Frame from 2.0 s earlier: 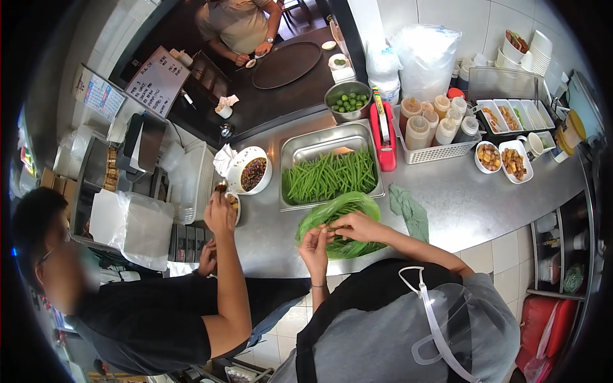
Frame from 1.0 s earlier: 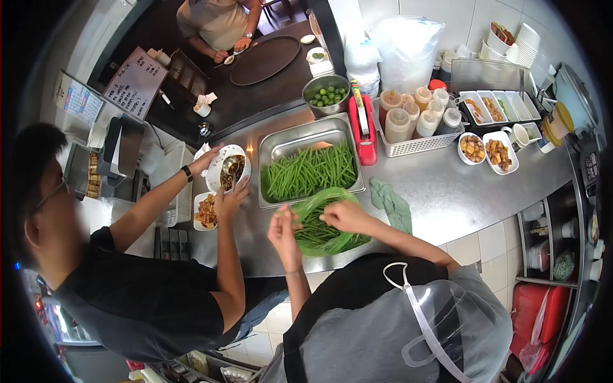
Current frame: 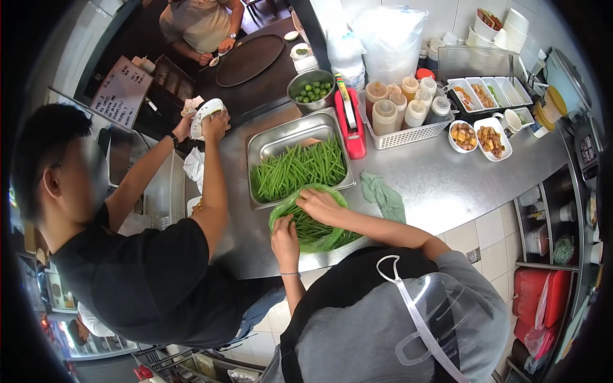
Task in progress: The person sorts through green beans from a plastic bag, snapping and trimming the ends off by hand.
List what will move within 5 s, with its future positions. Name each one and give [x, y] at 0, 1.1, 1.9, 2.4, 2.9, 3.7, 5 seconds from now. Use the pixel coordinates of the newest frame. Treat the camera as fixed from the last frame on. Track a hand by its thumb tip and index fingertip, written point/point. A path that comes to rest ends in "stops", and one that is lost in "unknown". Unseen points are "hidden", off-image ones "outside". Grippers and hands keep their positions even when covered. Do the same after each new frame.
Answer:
handful of green beans: hidden [275, 227] [276, 234] [282, 229] [287, 226] [272, 239] [280, 240]
left hand: [292, 222]/[289, 213] [274, 221]/[272, 218] [260, 227]/[264, 221] [285, 221]/[282, 216] [292, 215]/[290, 213] [277, 228]/[272, 225] [268, 226]/[272, 219]
right hand: [308, 206]/[302, 200] [313, 222]/[313, 218] [313, 221]/[316, 218] [297, 213]/[295, 209] [295, 206]/[296, 204] [311, 222]/[312, 220] [308, 229]/[305, 226]

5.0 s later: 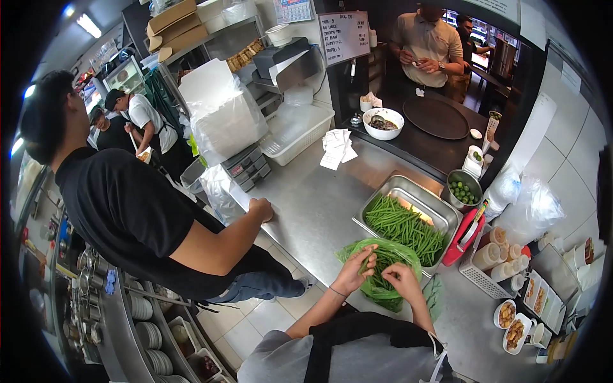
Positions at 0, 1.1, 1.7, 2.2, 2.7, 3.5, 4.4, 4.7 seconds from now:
handful of green beans: [365, 262] [383, 266] [375, 260] [389, 275] [367, 259] [384, 271] [350, 262] [357, 254]
left hand: [370, 246]/[376, 245] [387, 270]/[395, 256] [383, 258]/[388, 250] [392, 271]/[400, 266] [374, 259]/[377, 249] [387, 273]/[394, 267] [348, 244]/[356, 243] [369, 255]/[368, 252]
right hand: [385, 275]/[385, 270] [398, 266]/[401, 265] [394, 265]/[393, 256] [388, 271]/[386, 261] [401, 273]/[403, 270] [399, 276]/[397, 275] [380, 259]/[377, 251] [380, 258]/[381, 253]

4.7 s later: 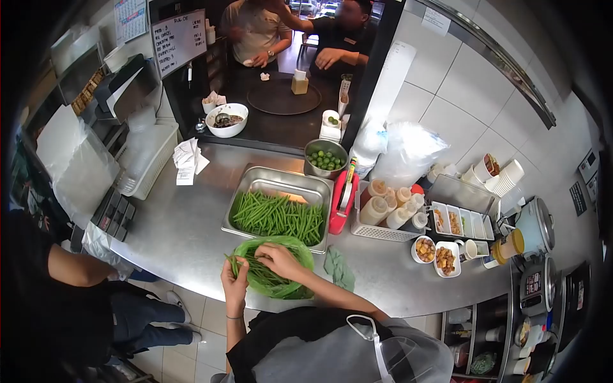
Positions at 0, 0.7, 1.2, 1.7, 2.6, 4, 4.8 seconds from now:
handful of green beans: [235, 265] [269, 266] [243, 265] [242, 268] [241, 266] [265, 272] [223, 267]
left hand: [247, 262]/[245, 259] [279, 262]/[276, 257] [251, 256]/[245, 257] [250, 258]/[244, 258] [247, 266]/[243, 258] [267, 271]/[266, 261] [229, 256]/[233, 254]
right hand: [261, 259]/[259, 253] [299, 251]/[301, 250] [277, 262]/[273, 257] [278, 262]/[284, 265] [253, 257]/[251, 247] [273, 270]/[266, 264] [289, 259]/[288, 257]

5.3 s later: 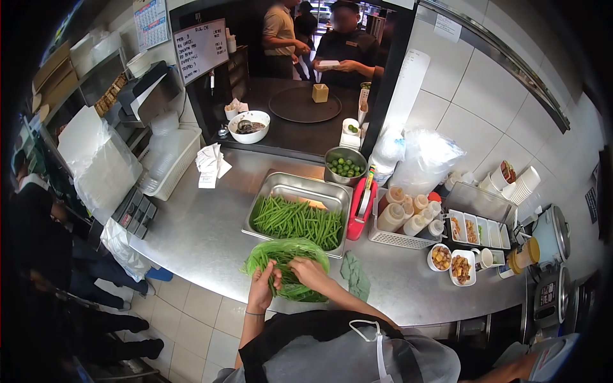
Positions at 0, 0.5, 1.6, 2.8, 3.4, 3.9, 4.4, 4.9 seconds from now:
handful of green beans: [270, 280] [275, 270] [271, 272] [256, 266] [254, 267] [274, 205] hidden hidden
left hand: [267, 260]/[273, 262] [281, 268]/[281, 261] [284, 264]/[283, 264] [267, 259]/[269, 255] [251, 252]/[256, 255] [283, 207]/[273, 195] [287, 273]/[283, 261] [290, 267]/[288, 254]
right hand: [294, 268]/[289, 261] [294, 270]/[291, 265] [299, 262]/[296, 261] [298, 274]/[296, 273] [299, 275]/[290, 264] [300, 282]/[293, 268] [305, 260]/[296, 245] [305, 262]/[299, 257]

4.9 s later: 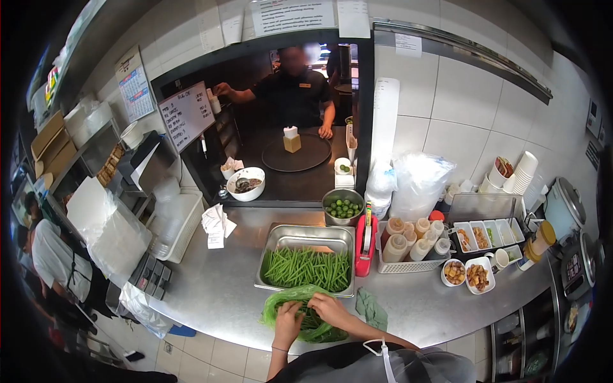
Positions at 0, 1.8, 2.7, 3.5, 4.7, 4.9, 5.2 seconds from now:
handful of green beans: [295, 310] [293, 309] [278, 312] [293, 317] [295, 318] [294, 321] [284, 313]
left hand: [303, 313]/[300, 302] [303, 306]/[305, 304] [278, 310]/[280, 307] [300, 313]/[299, 311] [304, 312]/[307, 317] [300, 311]/[305, 315] [292, 307]/[289, 311]
right hand: [317, 306]/[311, 303] outside [317, 321]/[324, 319] [314, 314]/[314, 312] [307, 305]/[308, 305] [317, 293]/[319, 294] [300, 314]/[296, 308]

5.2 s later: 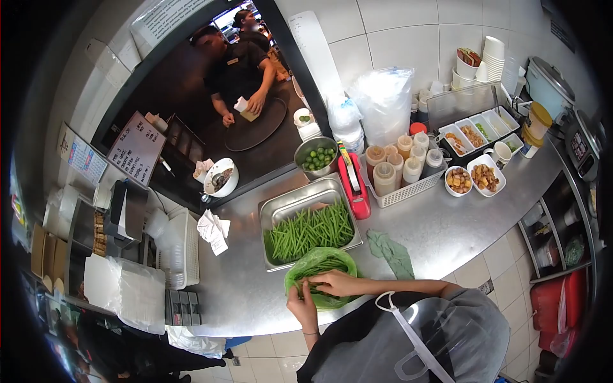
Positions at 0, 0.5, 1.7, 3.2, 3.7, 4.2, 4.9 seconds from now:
handful of green beans: [300, 289] [280, 295] [286, 291] [288, 297] [314, 291] [306, 291] [284, 296]
left hand: [304, 280]/[304, 284] [283, 285]/[286, 284] [290, 284]/[296, 280] [297, 291]/[294, 285] [322, 285]/[318, 282] [315, 284]/[312, 283] [292, 289]/[293, 286]
right hand: [315, 284]/[309, 279] [320, 292]/[319, 291] [311, 267]/[309, 268] [326, 279]/[328, 277] [324, 280]/[325, 278] [312, 264]/[320, 276] [323, 286]/[320, 284]

